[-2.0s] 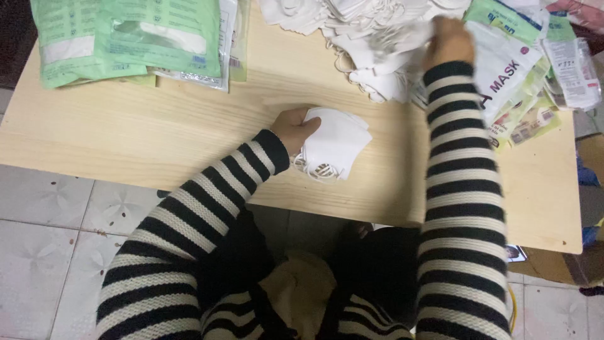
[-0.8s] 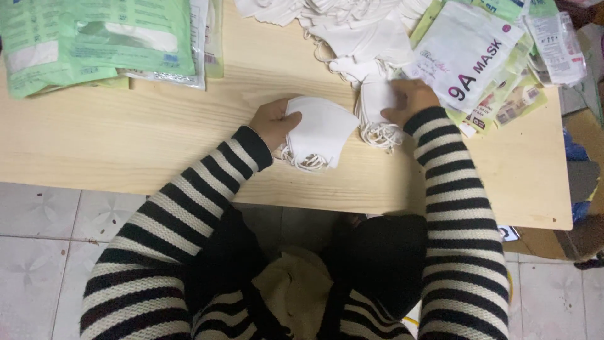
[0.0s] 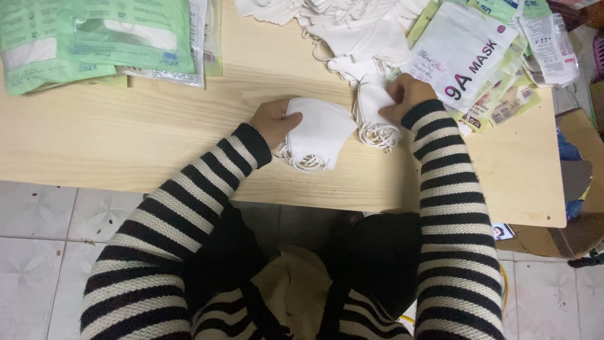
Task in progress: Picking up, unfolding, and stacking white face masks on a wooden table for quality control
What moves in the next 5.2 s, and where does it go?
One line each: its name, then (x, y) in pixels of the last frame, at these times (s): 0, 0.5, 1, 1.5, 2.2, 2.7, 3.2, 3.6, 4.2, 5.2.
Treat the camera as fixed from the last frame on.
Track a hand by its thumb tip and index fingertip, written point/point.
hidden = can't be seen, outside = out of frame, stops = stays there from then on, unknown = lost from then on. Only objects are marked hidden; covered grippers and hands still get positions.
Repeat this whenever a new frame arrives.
thick stack of white masks: (318, 132) (317, 131) (309, 135) (308, 135) (309, 136) (309, 136) (304, 138) (312, 135) (315, 133) (315, 129)
white face mask: (377, 102) (392, 96) (324, 134) (323, 136) (319, 138) (324, 132) (332, 128) (325, 133) (319, 129) hidden
white face mask: hidden hidden hidden hidden hidden hidden hidden hidden (378, 100) (374, 84)
left hand: (300, 114)/(303, 108) (300, 114)/(308, 107) (300, 105)/(306, 105) (304, 101)/(302, 103) (307, 100)/(307, 99) (306, 98)/(312, 103) (308, 101)/(310, 102) (308, 107)/(313, 105) (303, 106)/(308, 108) (297, 104)/(305, 108)
right hand: (383, 114)/(394, 97) (390, 96)/(392, 74) (316, 127)/(329, 118) (324, 117)/(331, 117) (319, 127)/(327, 115) (324, 121)/(333, 116) (337, 108)/(342, 100) (324, 114)/(332, 109) (376, 116)/(394, 84) (402, 72)/(407, 74)

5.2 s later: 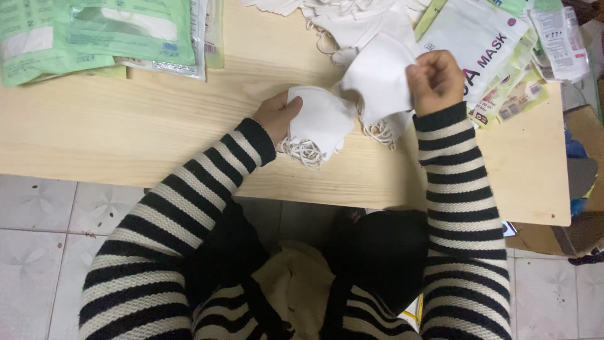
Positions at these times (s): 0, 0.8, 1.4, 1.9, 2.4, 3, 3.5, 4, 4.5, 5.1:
white face mask: (379, 77) (326, 121) (325, 123) (325, 123) hidden hidden hidden hidden hidden hidden
white face mask: hidden hidden hidden (381, 96) (383, 97) (375, 101) (332, 124) (328, 124) (328, 122) hidden
right hand: (409, 65)/(414, 68) (364, 90)/(368, 88) (378, 106)/(394, 78) (381, 104)/(394, 89) (397, 97)/(403, 85) (381, 87)/(390, 84) (338, 110)/(344, 105) (343, 100)/(347, 98) (381, 108)/(397, 78) (373, 97)/(374, 85)

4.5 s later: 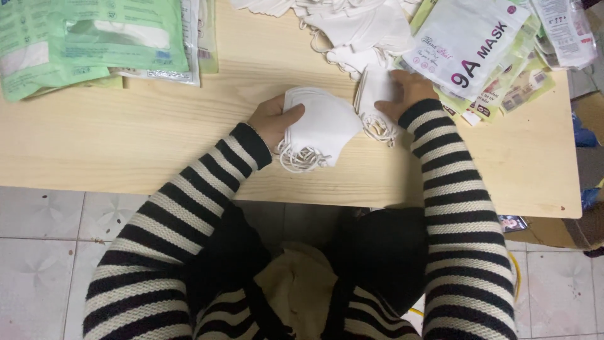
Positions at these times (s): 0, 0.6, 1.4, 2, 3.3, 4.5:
thick stack of white masks: (318, 127) (315, 127) (307, 133) (315, 129) (313, 134) (318, 132)
white face mask: (377, 93) (378, 89) (309, 127) (320, 125) hidden hidden
white face mask: hidden hidden hidden (377, 92) (317, 128) (323, 128)
left hand: (301, 104)/(308, 99) (299, 103)/(304, 100) (309, 106)/(310, 103) (301, 106)/(303, 97) (306, 107)/(306, 108) (304, 104)/(301, 120)
right hand: (377, 105)/(393, 74) (365, 96)/(366, 84) (312, 132)/(318, 97) (381, 106)/(392, 78) (332, 127)/(332, 118) (384, 95)/(399, 94)

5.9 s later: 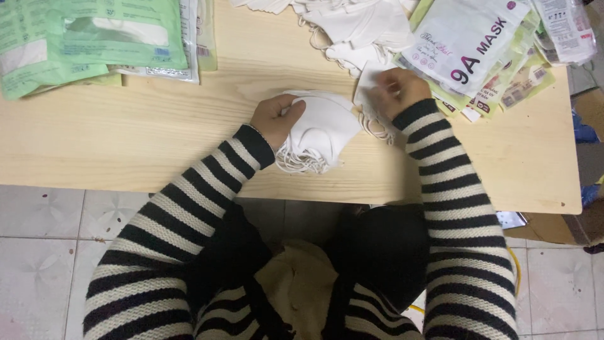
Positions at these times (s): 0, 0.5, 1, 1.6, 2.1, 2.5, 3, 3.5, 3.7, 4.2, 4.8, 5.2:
white face mask: hidden (378, 89) (378, 90) (385, 76) (315, 119) (314, 121) (322, 123) hidden hidden hidden hidden hidden
white face mask: hidden hidden hidden hidden hidden hidden (380, 93) (381, 93) (386, 73) (346, 123) (326, 127) (324, 126)
left hand: (304, 100)/(307, 102) (303, 99)/(304, 98) (307, 97)/(309, 88) (294, 97)/(306, 91) (293, 91)/(300, 93) (298, 94)/(303, 99) (295, 99)/(299, 103) (296, 97)/(301, 102) (297, 100)/(290, 118) (294, 97)/(297, 100) (301, 98)/(305, 104) (296, 100)/(301, 107)
right hand: (373, 89)/(376, 79) (380, 103)/(400, 75) (379, 102)/(393, 74) (391, 75)/(394, 72) (325, 114)/(326, 100) (322, 121)/(325, 103) (383, 102)/(398, 72) (402, 82)/(405, 76) (411, 58)/(416, 63) (340, 103)/(343, 100) (338, 100)/(340, 95) (382, 103)/(391, 79)

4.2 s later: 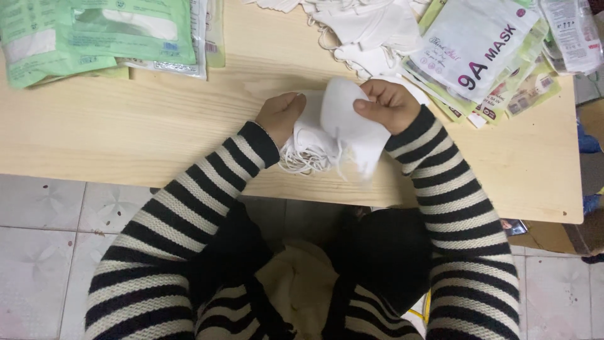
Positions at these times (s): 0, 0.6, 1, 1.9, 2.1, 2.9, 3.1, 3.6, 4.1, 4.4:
thick stack of white masks: (311, 135) (323, 134) (324, 132) (325, 131) (314, 138) (322, 131) (323, 131) (323, 131) (314, 140) (323, 137)
white face mask: (353, 125) (332, 128) (330, 127) hidden hidden hidden hidden hidden hidden hidden
white face mask: hidden hidden (384, 95) (379, 110) (332, 129) (328, 125) (327, 125) hidden hidden hidden
white face mask: hidden hidden hidden hidden (398, 91) (383, 95) (383, 96) (384, 86) (318, 126) (290, 77)
left hand: (301, 97)/(303, 100) (308, 98)/(312, 104) (303, 100)/(307, 107) (303, 99)/(305, 106) (300, 97)/(305, 107) (305, 102)/(305, 87) (300, 110)/(295, 74) (310, 104)/(312, 105) (311, 100)/(294, 123) (260, 57)/(256, 81)
right hand: (348, 105)/(351, 102) (346, 102)/(347, 96) (388, 105)/(398, 82) (384, 99)/(383, 92) (340, 121)/(341, 116) (390, 108)/(395, 95) (391, 109)/(392, 101) (396, 99)/(395, 88) (332, 130)/(331, 123) (343, 101)/(352, 83)

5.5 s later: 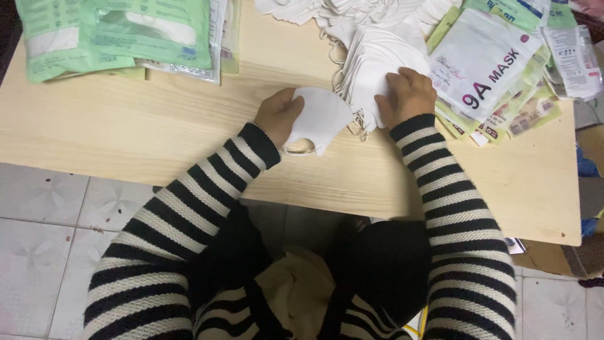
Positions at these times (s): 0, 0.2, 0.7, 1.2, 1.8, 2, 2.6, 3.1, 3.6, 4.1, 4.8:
white face mask: (318, 118) (317, 118) (314, 117) (317, 120) (314, 121) (311, 120) (303, 144) hidden hidden hidden hidden
white face mask: hidden hidden hidden (373, 96) (374, 92) (360, 122) (332, 133) (325, 130) (324, 130) (313, 125) hidden
white face mask: hidden hidden hidden hidden hidden hidden hidden (370, 98) (370, 108) (358, 125) (332, 136)
left hand: (300, 96)/(304, 90) (300, 97)/(304, 94) (296, 94)/(302, 96) (301, 97)/(290, 114) (300, 97)/(284, 113) (301, 101)/(302, 100) (316, 107)/(320, 109) (311, 103)/(306, 123) (311, 105)/(309, 119) (305, 103)/(307, 105) (312, 102)/(315, 100)
right hand: (378, 98)/(389, 78) (379, 100)/(393, 69) (391, 95)/(398, 85) (375, 97)/(390, 74) (386, 92)/(394, 85) (361, 117)/(373, 82) (330, 129)/(337, 107) (376, 96)/(386, 81) (378, 106)/(391, 92) (364, 111)/(369, 104) (336, 118)/(342, 116)

